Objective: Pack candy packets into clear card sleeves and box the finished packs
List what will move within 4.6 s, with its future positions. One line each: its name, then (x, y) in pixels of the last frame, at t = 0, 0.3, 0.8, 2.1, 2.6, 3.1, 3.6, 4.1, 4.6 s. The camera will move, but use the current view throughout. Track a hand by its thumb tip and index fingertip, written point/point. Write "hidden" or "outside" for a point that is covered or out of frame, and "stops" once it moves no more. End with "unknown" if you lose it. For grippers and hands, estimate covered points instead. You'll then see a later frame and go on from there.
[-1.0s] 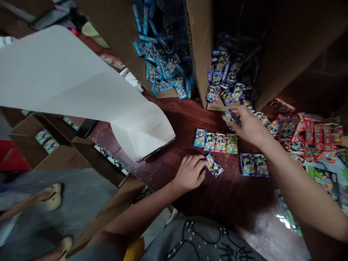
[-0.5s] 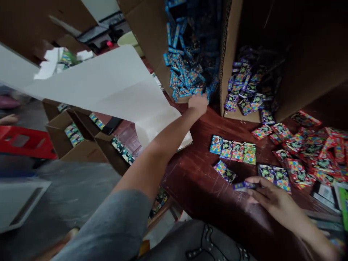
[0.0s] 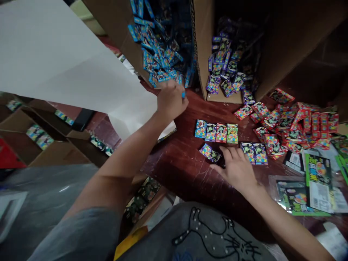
purple candy packet: (210, 153) (210, 153) (207, 168) (212, 155) (212, 155) (212, 155) (212, 155) (212, 155) (209, 155)
purple candy packet: (224, 166) (226, 169) hidden (254, 161) (254, 161) (254, 161) hidden hidden hidden
blue candy packet: (183, 94) (191, 161) (190, 160) (200, 157) (200, 157) (200, 157) (200, 157) (198, 153) (200, 157)
red candy packet: hidden hidden hidden (241, 117) (223, 163) (238, 163) (220, 158) stops
green candy packet: hidden hidden hidden hidden hidden (303, 166) (236, 159) (230, 155) (236, 158)
left hand: (163, 97)/(161, 90) (171, 169)/(171, 147) (173, 158)/(170, 144) (221, 113)/(220, 100) (204, 167)/(203, 150) (215, 165)/(212, 148) (194, 167)/(193, 145) (181, 161)/(179, 133) (180, 161)/(189, 145)
right hand: (191, 159)/(198, 145) (193, 169)/(202, 147) (179, 179)/(182, 151) outside unknown

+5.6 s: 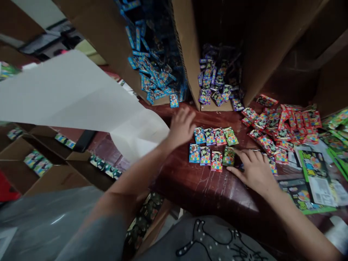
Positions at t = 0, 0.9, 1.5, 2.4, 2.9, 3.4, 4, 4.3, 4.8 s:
purple candy packet: hidden (235, 199) (205, 179) stops
blue candy packet: (174, 100) (190, 183) (197, 177) (195, 170) stops
red candy packet: hidden hidden hidden hidden (231, 188) (224, 183) (219, 170) stops
green candy packet: hidden hidden hidden hidden (252, 192) (237, 185) (230, 172) stops
purple candy packet: (255, 157) (255, 157) (255, 157) (255, 157) (255, 157) (255, 157) (255, 159) (248, 154) (236, 151)
left hand: (172, 126)/(171, 112) (170, 172)/(170, 168) (182, 172)/(181, 154) (269, 125)/(277, 121) (207, 194)/(207, 168) (199, 186)/(204, 171) (190, 110)/(190, 110) (192, 92)/(191, 91) (161, 95)/(159, 83)
right hand: (207, 164)/(211, 148) (221, 190)/(205, 184) (192, 172)/(194, 152) (326, 142)/(332, 135) (228, 200)/(224, 186) (217, 190)/(208, 167) (232, 163)/(223, 145) (230, 166)/(225, 145) (222, 166)/(221, 141)

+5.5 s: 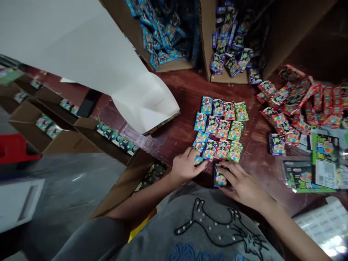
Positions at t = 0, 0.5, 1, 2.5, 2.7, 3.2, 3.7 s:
blue candy packet: (198, 159) (191, 160) (182, 155) (194, 151) stops
purple candy packet: (220, 175) (203, 163) (202, 160) (205, 156) (205, 156) (205, 157) (206, 159)
red candy packet: hidden hidden hidden (236, 180) (223, 171) (220, 168) (219, 166)
green candy packet: hidden hidden hidden outside (258, 177) (236, 175) hidden
left hand: (183, 159)/(177, 154) (172, 156)/(172, 144) (163, 161)/(166, 144) (219, 163)/(207, 164) (199, 158)/(199, 148) (194, 171)/(200, 159) (185, 163)/(192, 140)
right hand: (200, 181)/(195, 165) (181, 170)/(179, 156) (182, 168)/(180, 155) (334, 154)/outside (232, 180)/(237, 162) (210, 176)/(204, 158) (186, 164)/(192, 141)

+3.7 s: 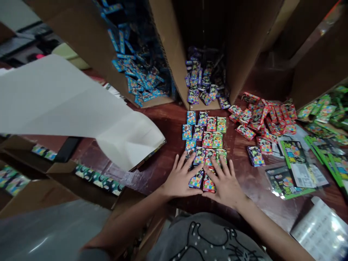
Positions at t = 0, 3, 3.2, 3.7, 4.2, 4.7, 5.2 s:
red candy packet: (209, 183) (216, 182) stops
blue candy packet: hidden hidden (253, 234) (276, 218) (269, 202) (272, 204) (262, 197)
purple candy packet: (256, 156) (259, 223) (272, 218) (275, 212) (278, 206) (277, 208) (273, 205)
right hand: (180, 188)/(180, 163) (222, 222)/(227, 196) (235, 215)/(241, 188) (237, 204)/(242, 178) (245, 207)/(243, 182) (241, 205)/(245, 180) (297, 134)/(317, 123)

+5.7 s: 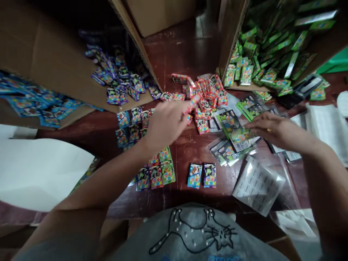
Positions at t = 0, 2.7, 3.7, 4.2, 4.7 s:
red candy packet: (193, 102) hidden hidden hidden (217, 178)
green candy packet: (246, 134) hidden hidden hidden (235, 167)
clear sleeve with printed card: hidden hidden (191, 142) (161, 193) (132, 240)
white cardboard display box: (52, 174) (90, 148) (47, 174) stops
left hand: (163, 115)/(171, 104) (62, 184)/(51, 167) (175, 185)/(170, 141) unknown
right hand: (228, 128)/(219, 124) (184, 187)/(178, 167) unknown

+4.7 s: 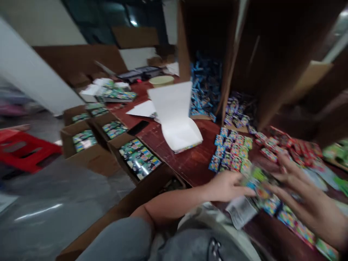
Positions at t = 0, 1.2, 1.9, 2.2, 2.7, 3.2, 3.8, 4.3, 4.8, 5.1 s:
blue candy packet: (278, 215) (278, 215) (280, 217) (272, 239) (279, 242) hidden hidden hidden hidden hidden
purple candy packet: hidden (309, 227) (300, 231) (290, 243) (289, 240) (287, 236) hidden hidden hidden hidden
red candy packet: (304, 233) (304, 233) (308, 234) (309, 234) (304, 248) (313, 245) (296, 240) (299, 244) (305, 249) hidden
green candy packet: (327, 250) (327, 250) (327, 250) (327, 250) (327, 250) (327, 250) (314, 254) (303, 256) (310, 260) (301, 259)
clear sleeve with printed card: (249, 196) (273, 236) (240, 224) (242, 221) (249, 225) (255, 226) (262, 231) (265, 232) (269, 235) (269, 236)
left hand: (237, 198)/(229, 189) (235, 220)/(237, 186) (214, 225)/(220, 200) (216, 224)/(222, 199) (225, 229)/(231, 202) (229, 226)/(238, 202) (235, 228)/(245, 203) (238, 230)/(249, 205) (240, 232)/(250, 206) (244, 233)/(255, 208)

